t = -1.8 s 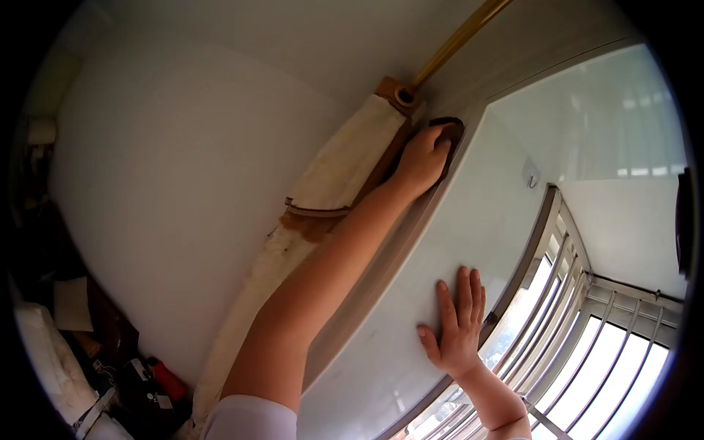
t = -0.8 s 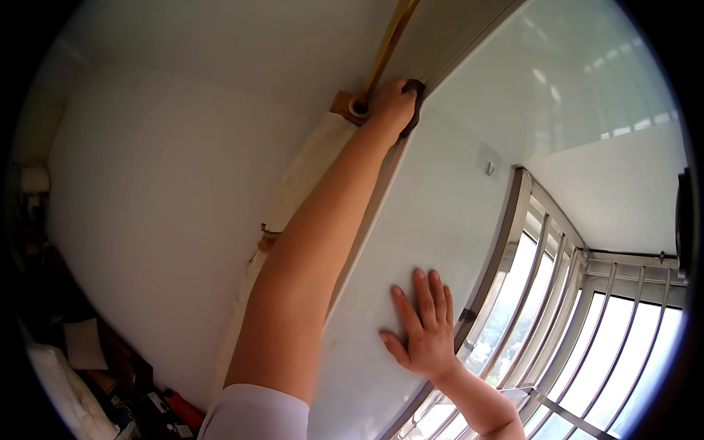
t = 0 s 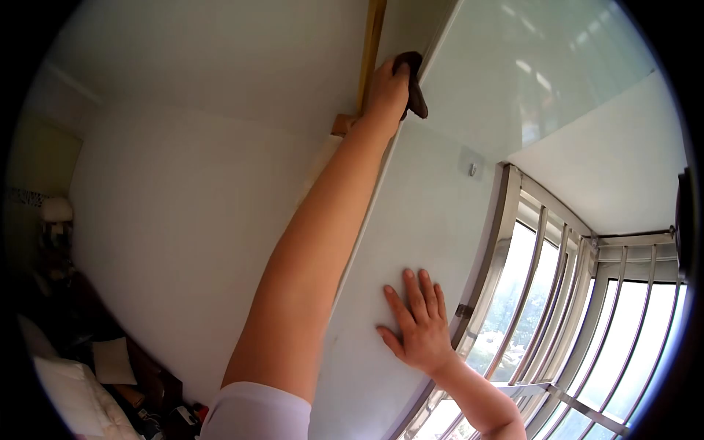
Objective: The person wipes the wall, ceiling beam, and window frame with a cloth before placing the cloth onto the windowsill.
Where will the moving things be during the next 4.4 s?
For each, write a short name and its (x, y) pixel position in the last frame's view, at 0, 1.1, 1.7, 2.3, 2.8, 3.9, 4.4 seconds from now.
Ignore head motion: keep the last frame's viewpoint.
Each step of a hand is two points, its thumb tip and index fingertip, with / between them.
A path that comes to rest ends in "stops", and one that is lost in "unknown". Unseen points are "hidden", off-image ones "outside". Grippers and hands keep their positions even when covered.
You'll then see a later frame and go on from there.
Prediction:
dark brown cleaning cloth: (414, 82) (432, 55) (395, 157) (414, 153) (425, 148) (463, 214) (405, 134)
left hand: (403, 66)/(412, 68) (431, 34)/(438, 30) (396, 151)/(390, 135) (415, 157)/(417, 135) (429, 151)/(429, 132) (444, 225)/(470, 218) (399, 137)/(412, 121)
right hand: (381, 327)/(387, 288) (387, 330)/(392, 292) (391, 333)/(395, 299) (399, 334)/(402, 306) (412, 349)/(411, 328) (447, 337)/(451, 317) (448, 338)/(451, 318)

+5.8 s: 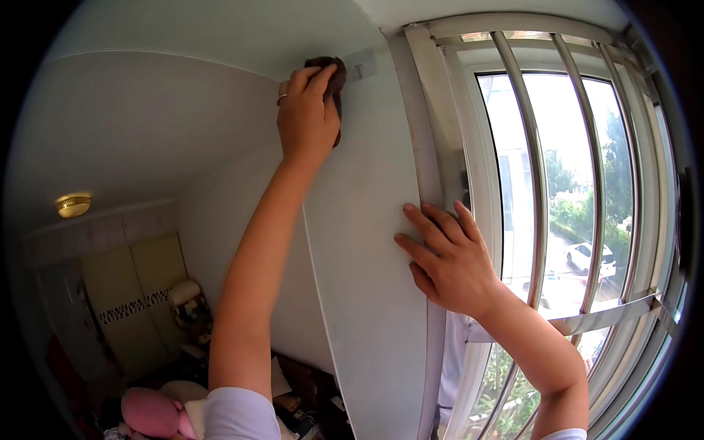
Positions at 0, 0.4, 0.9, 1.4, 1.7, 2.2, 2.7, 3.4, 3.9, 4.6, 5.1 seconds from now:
dark brown cleaning cloth: (332, 82) (381, 51) (386, 63) (381, 44) (392, 81) (230, 15) (328, 35) (334, 19) (154, 22) (214, 51) (289, 68)
left hand: (331, 96)/(341, 71) (381, 79)/(387, 55) (379, 102)/(394, 73) (392, 76)/(391, 50) (392, 117)/(395, 85) (239, 32)/outside (311, 50)/(333, 24) (324, 30)/(342, 16) (177, 38)/(154, 15) (221, 72)/(192, 53) (303, 84)/(268, 79)
right hand: (418, 264)/(408, 240) (422, 268)/(410, 242) (422, 268)/(409, 243) (422, 273)/(409, 248) (423, 272)/(409, 249) (422, 273)/(411, 249) (425, 275)/(412, 254) (424, 281)/(412, 261) stops

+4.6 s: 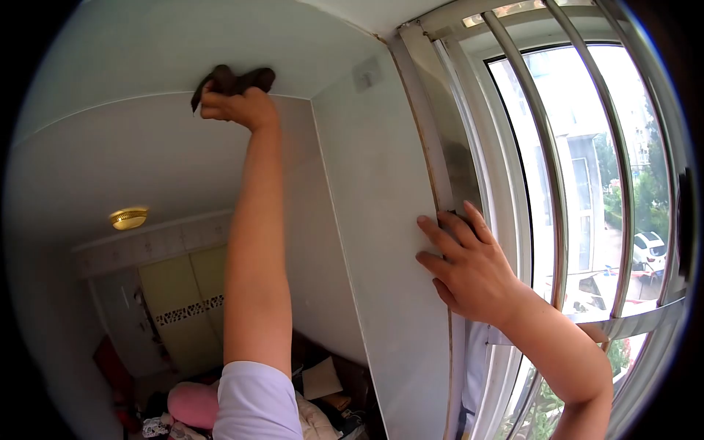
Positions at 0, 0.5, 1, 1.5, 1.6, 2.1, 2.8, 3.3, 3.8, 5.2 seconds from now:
dark brown cleaning cloth: (232, 82) (307, 85) (330, 102) (341, 115) (368, 119) (408, 154) (352, 157) (379, 177) (365, 140) (325, 128)
left hand: (242, 100)/(213, 88) (321, 98)/(290, 98) (323, 114)/(321, 89) (343, 135)/(340, 105) (364, 147)/(369, 114) (384, 172)/(408, 140) (346, 190)/(360, 160) (362, 197)/(377, 171) (354, 168)/(367, 133) (322, 147)/(319, 116)
right hand: (440, 279)/(427, 259) (438, 275)/(428, 260) (436, 276)/(426, 259) (433, 276)/(422, 258) (433, 278)/(422, 259) (434, 277)/(425, 261) (443, 247)/(422, 229) (437, 258)/(420, 243) (435, 260)/(424, 247) (435, 263)/(428, 254)

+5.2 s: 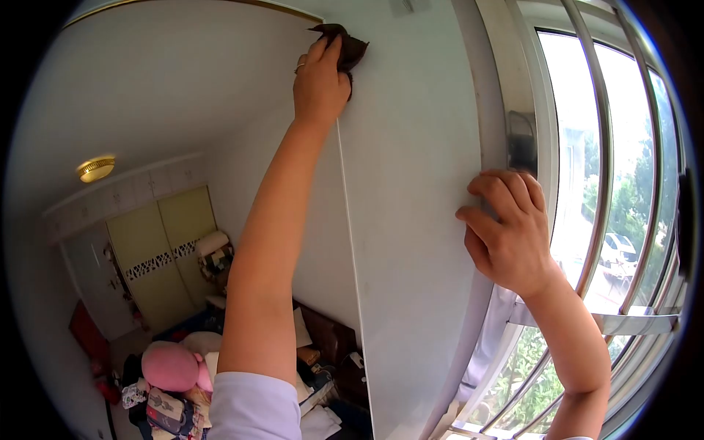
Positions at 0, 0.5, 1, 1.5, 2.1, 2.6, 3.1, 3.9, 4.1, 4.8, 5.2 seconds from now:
dark brown cleaning cloth: (342, 52) (369, 307) (376, 111) (385, 197) (388, 184) (372, 67) (442, 275) (478, 123) (469, 228) (453, 170) (344, 29)
left hand: (334, 74)/(337, 37) (365, 325)/(371, 300) (368, 147)/(380, 101) (367, 212)/(387, 193) (378, 206)/(395, 182) (371, 92)/(369, 58) (421, 284)/(441, 279) (454, 148)/(489, 118) (460, 244)/(484, 229) (436, 185)/(460, 157) (348, 45)/(341, 18)
right hand: (477, 230)/(475, 219) (476, 224)/(472, 217) (488, 214)/(480, 201) (493, 211)/(479, 196) (490, 219)/(481, 205) (494, 214)/(484, 201) (502, 208)/(489, 191) (519, 203)/(508, 176) (517, 206)/(505, 175) (505, 209)/(491, 182) (505, 207)/(490, 183)

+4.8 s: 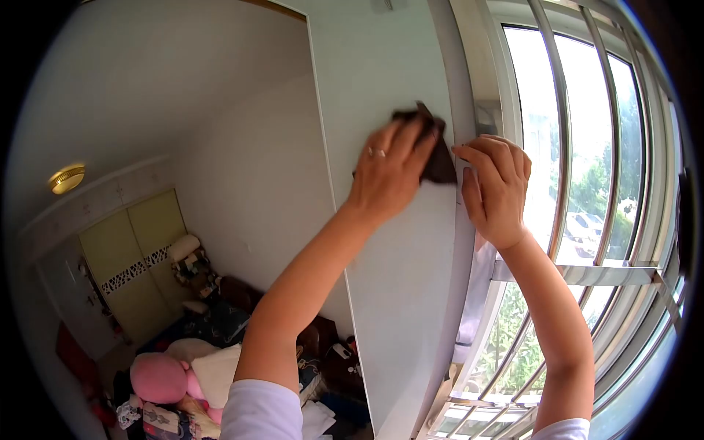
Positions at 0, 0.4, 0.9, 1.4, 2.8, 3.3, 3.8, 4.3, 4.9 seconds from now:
dark brown cleaning cloth: (426, 143) (323, 22) (345, 184) (347, 236) (387, 268) (421, 351) (344, 212) (382, 368) (393, 303)
left hand: (411, 158)/(432, 131) (326, 37)/(320, 12) (338, 208)/(343, 176) (341, 254)/(345, 226) (384, 277)/(391, 264) (429, 360)/(437, 354) (346, 232)/(357, 218) (388, 370)/(392, 364) (406, 312)/(410, 306)
right hand: (475, 171)/(462, 147) (475, 169)/(461, 149) (466, 172)/(452, 161) (465, 169)/(451, 160) (468, 174)/(454, 158) (471, 171)/(463, 168) stops

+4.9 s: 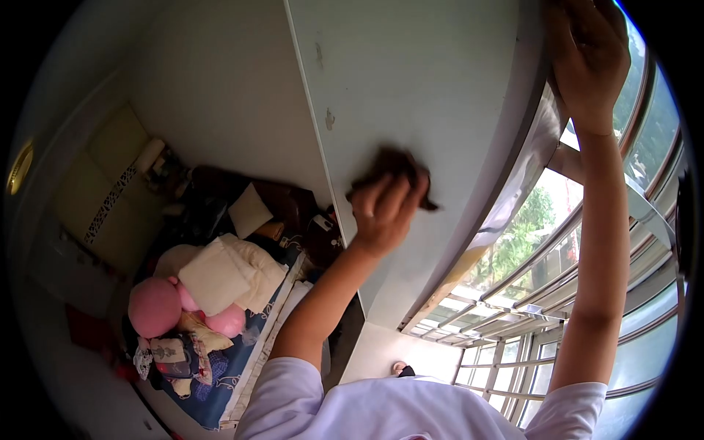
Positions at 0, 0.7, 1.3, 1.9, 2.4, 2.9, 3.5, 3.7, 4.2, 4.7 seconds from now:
dark brown cleaning cloth: (395, 177) (424, 123) (390, 216) (376, 273) (369, 264) (407, 279) (397, 274) (378, 291) (430, 251) (408, 272)
left hand: (413, 190)/(420, 182) (430, 145)/(447, 131) (398, 228)/(401, 223) (392, 281)/(371, 270) (379, 267)/(352, 256) (421, 283)/(393, 280) (414, 279)/(398, 266) (378, 285)/(369, 283) (442, 265)/(443, 252) (410, 281)/(416, 276)
right hand: (564, 8)/outside (561, 12)/(550, 1) (523, 20)/outside (433, 215)/(404, 193) (433, 215)/(408, 194) (433, 212)/(407, 192) (432, 211)/(413, 195) (430, 211)/(411, 194) (433, 214)/(412, 195) (439, 216)/(412, 203)

